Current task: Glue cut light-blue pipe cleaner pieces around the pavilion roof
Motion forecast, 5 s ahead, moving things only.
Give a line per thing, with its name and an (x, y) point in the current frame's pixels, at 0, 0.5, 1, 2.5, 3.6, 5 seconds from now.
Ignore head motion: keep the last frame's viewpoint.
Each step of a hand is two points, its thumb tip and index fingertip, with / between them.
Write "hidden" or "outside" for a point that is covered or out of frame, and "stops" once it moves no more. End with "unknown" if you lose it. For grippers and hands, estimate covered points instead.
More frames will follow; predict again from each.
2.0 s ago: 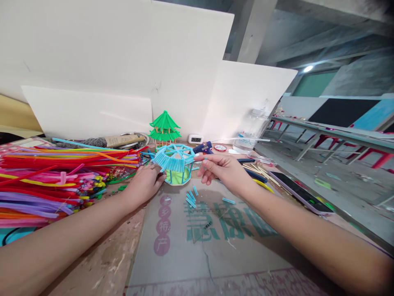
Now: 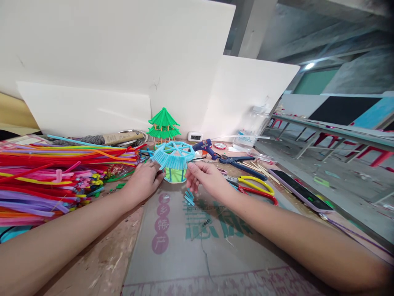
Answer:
right hand: (186, 164)/(189, 177) (187, 171)/(184, 153) (186, 170)/(183, 157) (190, 176)/(191, 159) (187, 169)/(185, 156) (186, 176)/(187, 159)

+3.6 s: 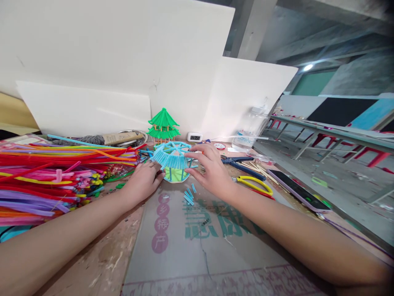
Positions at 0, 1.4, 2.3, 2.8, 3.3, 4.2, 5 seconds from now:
left hand: (164, 174)/(161, 175) (164, 172)/(164, 171) (164, 173)/(163, 173) (164, 173)/(162, 174) (164, 173)/(162, 174) (161, 172)/(161, 174) (132, 153)/(134, 157)
right hand: (187, 169)/(185, 156) (185, 176)/(186, 159) (186, 169)/(184, 157) (186, 170)/(183, 158) (186, 173)/(185, 156) (198, 165)/(196, 164) (196, 164)/(195, 163)

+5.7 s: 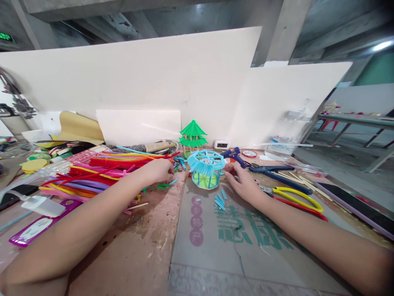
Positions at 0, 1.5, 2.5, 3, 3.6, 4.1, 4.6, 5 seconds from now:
long light-blue pipe cleaner: (142, 153) (250, 162) (242, 184) (243, 186) (239, 190) (244, 186) (277, 190) (239, 191)
short light-blue pipe cleaner piece: hidden hidden (227, 202) (224, 187) (225, 192) (226, 186) (226, 187) (229, 190)
left hand: (173, 174)/(172, 176) (239, 170)/(233, 173) (234, 208)/(231, 202) (227, 189)/(225, 192) (225, 185)/(222, 198) (227, 188)/(225, 197) (226, 185)/(228, 199) (228, 188)/(228, 202)
right hand: (225, 172)/(224, 171) (253, 159)/(240, 156) (253, 186)/(243, 184) (248, 188)/(241, 186) (243, 192)/(237, 189) (247, 187)/(244, 187) (249, 189)/(246, 190) (242, 192)/(238, 193)

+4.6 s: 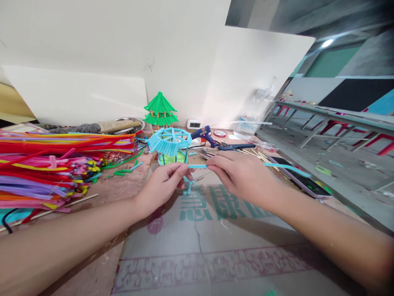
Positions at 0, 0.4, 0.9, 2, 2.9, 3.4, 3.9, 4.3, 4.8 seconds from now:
long light-blue pipe cleaner: (237, 165) (200, 170) (201, 169) (195, 171) (191, 172) stops
left hand: (189, 165)/(191, 179) (191, 168)/(191, 182) (194, 175)/(195, 181) (196, 177)/(196, 184) (195, 176)/(195, 185) (196, 177)/(197, 183) (195, 177)/(197, 184) (195, 177)/(196, 184) (194, 172)/(195, 184)
right hand: (212, 167)/(209, 168) (206, 170)/(203, 172) (208, 169)/(207, 173) (201, 171)/(198, 173) (203, 176)/(194, 175) stops

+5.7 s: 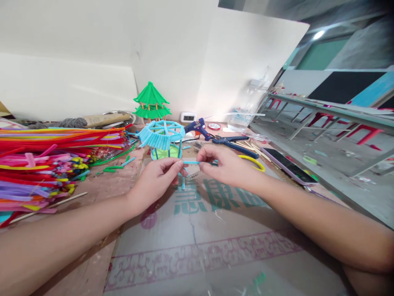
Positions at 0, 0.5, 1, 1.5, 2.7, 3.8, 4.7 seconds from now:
long light-blue pipe cleaner: (196, 163) (196, 163) (196, 163) (196, 163) (196, 163) (193, 166) (194, 172)
short light-blue pipe cleaner piece: (186, 163) (186, 163) (186, 163) (186, 163) (186, 163) (185, 166) (188, 175)
left hand: (184, 162)/(186, 174) (185, 163)/(186, 176) (184, 162)/(185, 176) (184, 162)/(185, 176) (184, 162)/(185, 176) (190, 173)/(194, 160) (194, 179)/(199, 174)

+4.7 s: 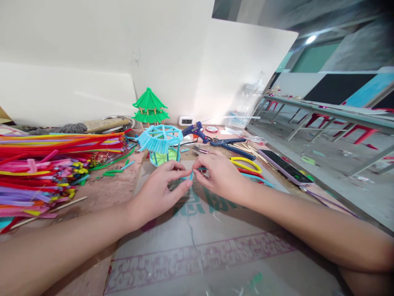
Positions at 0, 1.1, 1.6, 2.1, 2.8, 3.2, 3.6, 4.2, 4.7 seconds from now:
long light-blue pipe cleaner: (191, 174) (216, 98) (201, 73) (190, 111) (196, 137) (190, 137) (187, 152) stops
scissors with red and yellow handles: (237, 165) (229, 166) (237, 145) (213, 155) (205, 167) (208, 167) (225, 137) (215, 154) (209, 152)
short light-blue pipe cleaner piece: (186, 178) (163, 125) (152, 110) (166, 128) (179, 155) (185, 167) (190, 177) (186, 177) (184, 177)
left hand: (191, 181)/(197, 177) (166, 131)/(163, 136) (155, 116)/(153, 123) (167, 132)/(165, 140) (175, 148)/(172, 154) (175, 148)/(172, 155) (185, 177)/(189, 178) (179, 175)/(180, 176) (166, 168)/(160, 177)
right hand: (196, 171)/(196, 172) (250, 171)/(236, 160) (234, 149)/(225, 143) (216, 171)/(203, 161) (212, 179)/(194, 172) (204, 183)/(198, 173) (216, 147)/(217, 140) (217, 151)/(214, 149) (208, 151)/(205, 152)

